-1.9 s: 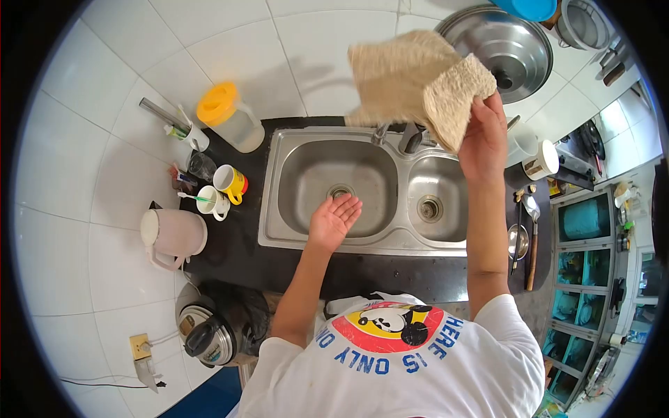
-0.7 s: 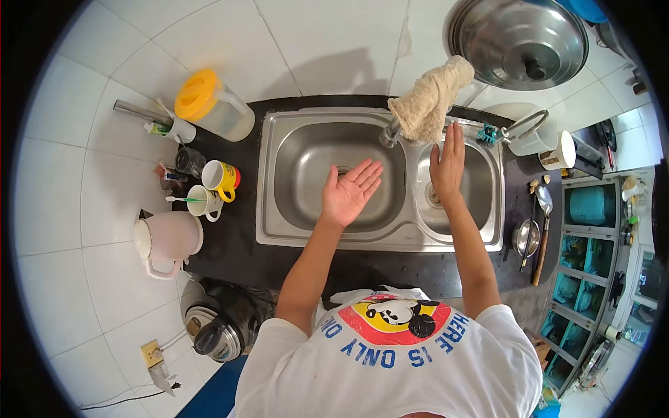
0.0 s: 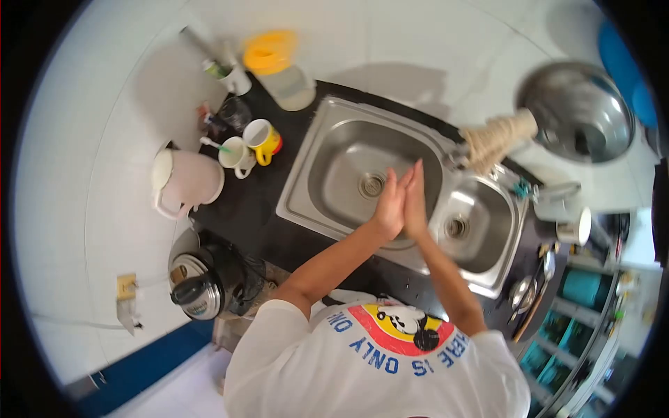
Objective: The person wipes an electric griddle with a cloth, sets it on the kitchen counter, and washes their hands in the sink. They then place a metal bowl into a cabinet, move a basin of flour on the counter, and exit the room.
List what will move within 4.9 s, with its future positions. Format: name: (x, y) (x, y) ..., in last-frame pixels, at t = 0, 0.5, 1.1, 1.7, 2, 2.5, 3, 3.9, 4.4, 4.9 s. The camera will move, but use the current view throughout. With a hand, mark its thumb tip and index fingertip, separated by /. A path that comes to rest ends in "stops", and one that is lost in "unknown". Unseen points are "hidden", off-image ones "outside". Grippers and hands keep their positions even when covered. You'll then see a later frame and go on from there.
left hand: (390, 169)/(420, 168) (402, 187)/(399, 166) (414, 193)/(420, 183) (402, 188)/(424, 190) (408, 198)/(420, 199) (410, 235)/(419, 229) (405, 232)/(411, 226) (410, 229)/(422, 215) (416, 209)/(431, 176) (416, 243)/(430, 215)
right hand: (408, 177)/(417, 161) (396, 178)/(400, 156) (427, 172)/(421, 157) (415, 189)/(418, 174) (416, 185)/(419, 175) (386, 255)/(375, 228) (407, 220)/(404, 202) (404, 237)/(399, 231) (415, 212)/(423, 202) (433, 184)/(423, 194)

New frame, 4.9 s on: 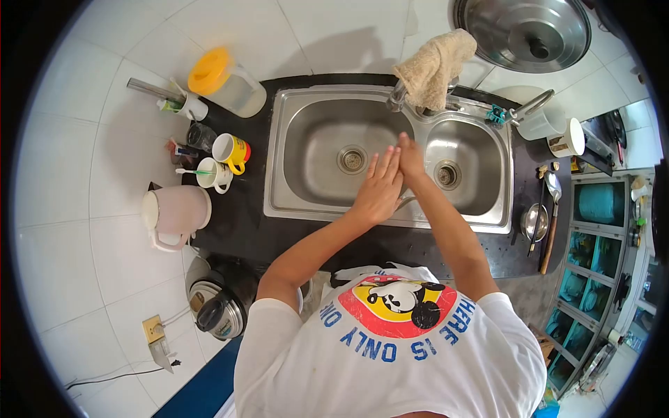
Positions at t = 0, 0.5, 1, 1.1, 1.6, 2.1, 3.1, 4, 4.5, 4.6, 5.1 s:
left hand: (400, 199)/(403, 167) (400, 205)/(412, 190) (410, 204)/(402, 196) (401, 177)/(390, 169) (360, 144)/(374, 139) (396, 157)/(389, 166) (359, 131)/(376, 138) (382, 132)/(397, 138) (393, 119)/(408, 132) (389, 113)/(409, 123) (366, 121)/(380, 124)
right hand: (400, 136)/(394, 150) (378, 180)/(372, 173) (393, 149)/(358, 154) (396, 142)/(359, 137) (353, 150)/(351, 131) (388, 166)/(378, 155) (460, 108)/(462, 121) (457, 120)/(457, 130) (414, 123)/(403, 133) (395, 119)/(382, 128) (351, 125)/(354, 118)

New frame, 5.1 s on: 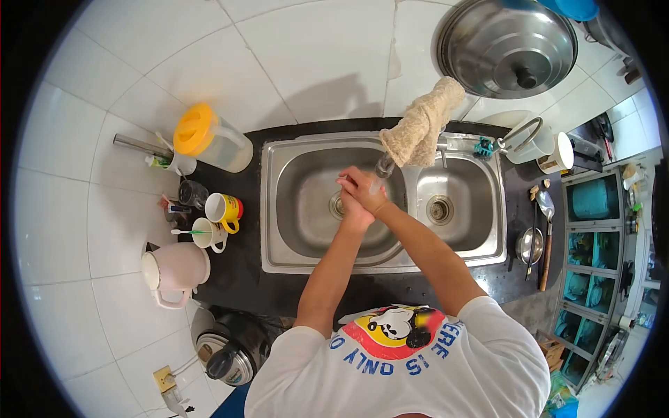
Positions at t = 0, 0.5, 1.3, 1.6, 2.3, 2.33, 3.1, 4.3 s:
left hand: (355, 176)/(369, 178) (378, 185)/(381, 185) (367, 172)/(373, 183) (352, 189)/(372, 188) (389, 173)/(403, 177) (389, 173)/(403, 178) (392, 205)/(382, 195) (364, 184)/(372, 176)
right hand: (340, 180)/(343, 173) (365, 185)/(361, 179) (377, 208)/(370, 197) (381, 193)/(368, 193) (380, 210)/(375, 195) (376, 212)/(371, 197) (355, 168)/(345, 178) (365, 186)/(372, 176)

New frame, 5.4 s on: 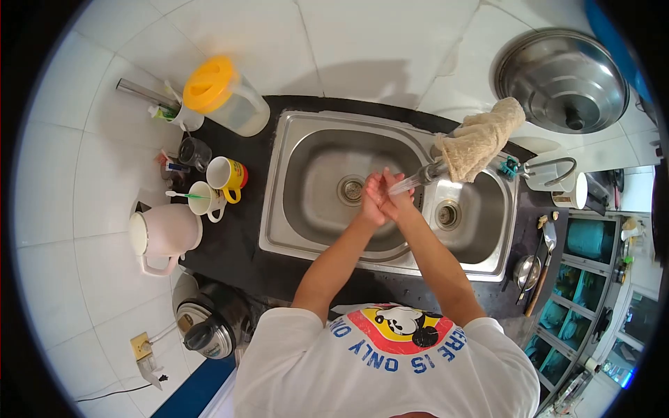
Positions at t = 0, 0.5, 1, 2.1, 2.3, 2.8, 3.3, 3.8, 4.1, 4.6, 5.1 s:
left hand: (380, 172)/(392, 178) (373, 173)/(389, 173) (388, 177)/(394, 179) (396, 167)/(401, 169) (392, 166)/(394, 171) (408, 166)/(416, 178) (402, 156)/(410, 162) (387, 156)/(390, 150) (383, 160)/(387, 156) (391, 193)/(393, 189) (392, 174)/(402, 179)
right hand: (384, 172)/(377, 174) (353, 153)/(356, 149) (372, 179)/(372, 176) (380, 196)/(380, 186) (385, 202)/(387, 182) (392, 195)/(396, 181) (422, 183)/(395, 175) (386, 181)/(375, 179) (377, 177)/(368, 177) (388, 175)/(380, 181) (389, 171)/(382, 177)

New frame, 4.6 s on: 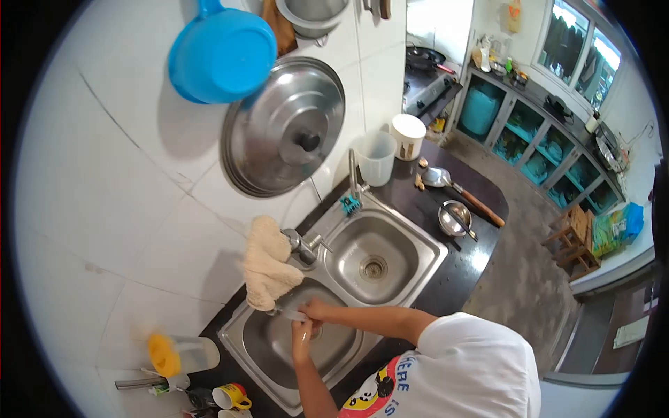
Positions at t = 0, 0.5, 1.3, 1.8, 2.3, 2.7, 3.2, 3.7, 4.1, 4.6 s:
left hand: (310, 315)/(310, 310) (293, 308)/(301, 303) (297, 311)/(311, 308) (300, 310)/(304, 306) (269, 305)/(276, 308) (277, 324)/(285, 324) (308, 291)/(319, 290) (292, 333)/(304, 329) (322, 355)/(318, 353) (315, 354)/(306, 348)
right hand: (296, 308)/(300, 315) (291, 308)/(294, 313) (307, 322)/(299, 313) (300, 325)/(294, 324) (286, 308)/(280, 305) (281, 333)/(277, 330) (332, 267)/(328, 263) (317, 248)/(315, 250) (369, 293)/(367, 286) (383, 294)/(376, 287)

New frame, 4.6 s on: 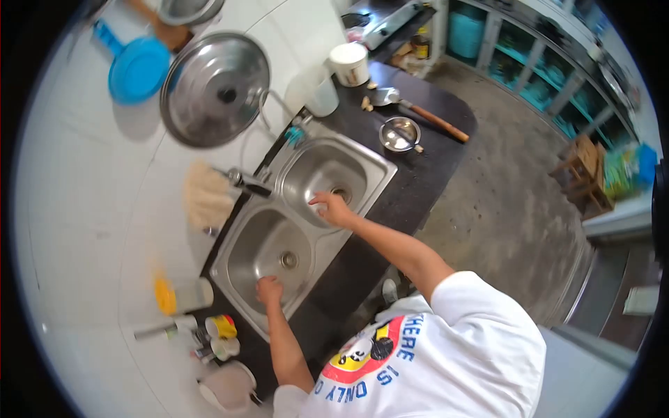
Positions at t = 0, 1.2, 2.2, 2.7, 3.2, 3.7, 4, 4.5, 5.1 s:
small steel bowl: (399, 134) (419, 134) (581, 218) (626, 217) (630, 239) (600, 281) (597, 295) (591, 290) (572, 194)
black chopsticks: (398, 132) (398, 132) (591, 253) (595, 310) (598, 298) (604, 328) (604, 307) (602, 306) (612, 233)
left hand: (276, 278)/(270, 273) (417, 145)/(413, 138) (579, 224)/(580, 216) (626, 224)/(626, 235) (629, 245)/(628, 255) (602, 281)/(601, 277) (599, 294)/(599, 291) (593, 289)/(593, 284) (574, 194)/(571, 197)
right hand: (320, 215)/(313, 209) (535, 191)/(534, 179) (605, 263)/(601, 265) (606, 315)/(602, 313) (617, 305)/(614, 305) (624, 336)/(622, 332) (620, 320)/(617, 320) (622, 317)/(617, 319) (635, 238)/(631, 238)

